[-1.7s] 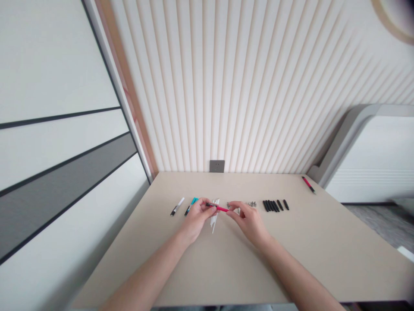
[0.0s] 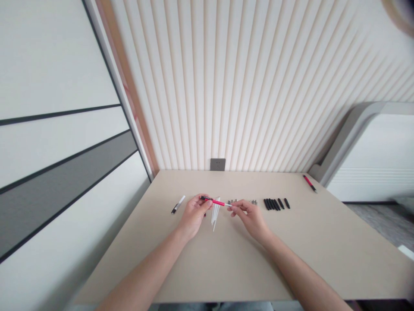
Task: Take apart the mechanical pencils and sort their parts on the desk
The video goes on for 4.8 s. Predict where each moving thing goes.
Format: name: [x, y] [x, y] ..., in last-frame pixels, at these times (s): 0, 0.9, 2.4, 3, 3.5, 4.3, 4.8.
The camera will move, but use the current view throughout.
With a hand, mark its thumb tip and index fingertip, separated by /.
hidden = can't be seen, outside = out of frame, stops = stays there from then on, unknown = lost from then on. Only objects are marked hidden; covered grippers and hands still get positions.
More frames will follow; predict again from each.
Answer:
red mechanical pencil barrel: [213, 201] [210, 200] [205, 196] [206, 197] [211, 202] [215, 204] [218, 205]
white inner lead tube: [228, 205] [224, 216] [225, 199] [225, 198] [227, 203] [230, 203] [234, 202]
left hand: [212, 202]/[209, 199] [215, 202]/[214, 201] [210, 199]/[208, 196] [211, 200]/[209, 197] [215, 204]/[215, 201] [216, 205]/[212, 204] [217, 209]/[219, 204]
right hand: [233, 207]/[231, 210] [232, 207]/[232, 218] [240, 199]/[239, 197] [238, 200]/[237, 199] [233, 206]/[232, 204] [236, 202]/[235, 205] [238, 200]/[237, 206]

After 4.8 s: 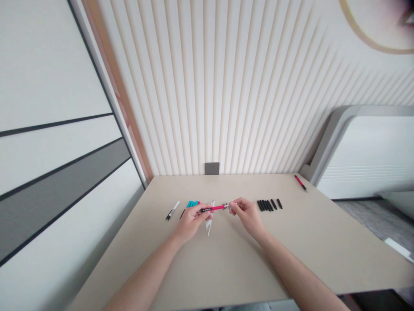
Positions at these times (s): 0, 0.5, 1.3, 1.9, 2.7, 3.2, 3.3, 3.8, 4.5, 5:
red mechanical pencil barrel: [212, 209] [207, 207] [205, 204] [205, 204] [206, 206] [206, 206] [207, 205] [211, 212] stops
white inner lead tube: [227, 206] [222, 207] [219, 202] [219, 201] [220, 205] [221, 204] [221, 205] hidden hidden hidden
black pencil grip: [279, 204] [279, 204] [281, 201] [281, 200] [243, 197] [235, 202] [233, 204] [228, 212] [227, 209] [227, 209]
left hand: [211, 214]/[213, 208] [207, 212]/[210, 207] [204, 208]/[207, 204] [203, 207]/[206, 204] [205, 209]/[208, 206] [204, 209]/[208, 205] [205, 209]/[208, 206] [209, 214]/[212, 211] stops
right hand: [231, 203]/[231, 209] [236, 199]/[230, 209] [265, 195]/[262, 195] [280, 200]/[279, 199] [246, 195]/[246, 194] [239, 203]/[239, 201] [238, 205]/[238, 203] [233, 207]/[231, 219] [231, 213]/[229, 206] [231, 212]/[229, 208]

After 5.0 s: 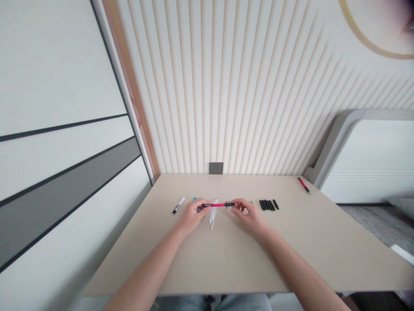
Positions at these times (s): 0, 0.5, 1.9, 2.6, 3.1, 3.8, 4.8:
silver pencil tip cone: hidden hidden hidden [247, 202] [239, 200] [237, 203] [237, 209]
left hand: [211, 208]/[214, 205] [212, 210]/[215, 206] [210, 206]/[211, 201] [207, 201]/[208, 201] [206, 201]/[207, 199] [209, 205]/[210, 202] [208, 204]/[210, 203]
right hand: [234, 209]/[232, 205] [234, 208]/[231, 207] [235, 205]/[233, 205] [249, 204]/[247, 204] [242, 199]/[241, 200] [237, 203]/[236, 207] [236, 207]/[238, 220]

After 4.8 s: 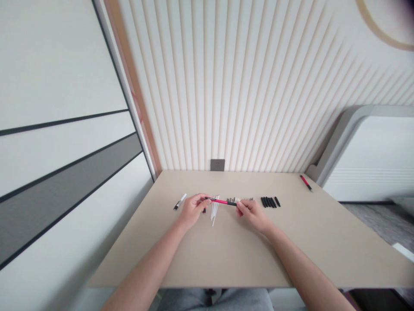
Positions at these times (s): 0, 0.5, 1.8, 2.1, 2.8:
black pencil grip: [232, 204] [218, 212] [218, 226] [219, 225] [222, 217]
silver pencil tip cone: [238, 206] hidden [219, 233] [219, 232] [225, 225]
left hand: [210, 200]/[211, 199] [215, 199]/[205, 183] [222, 206]/[219, 192] [221, 205]/[218, 190] [218, 203]/[213, 189]
right hand: [237, 203]/[239, 216] [221, 218]/[223, 229] [219, 223]/[223, 231] [219, 223]/[222, 231] [222, 216]/[223, 222]

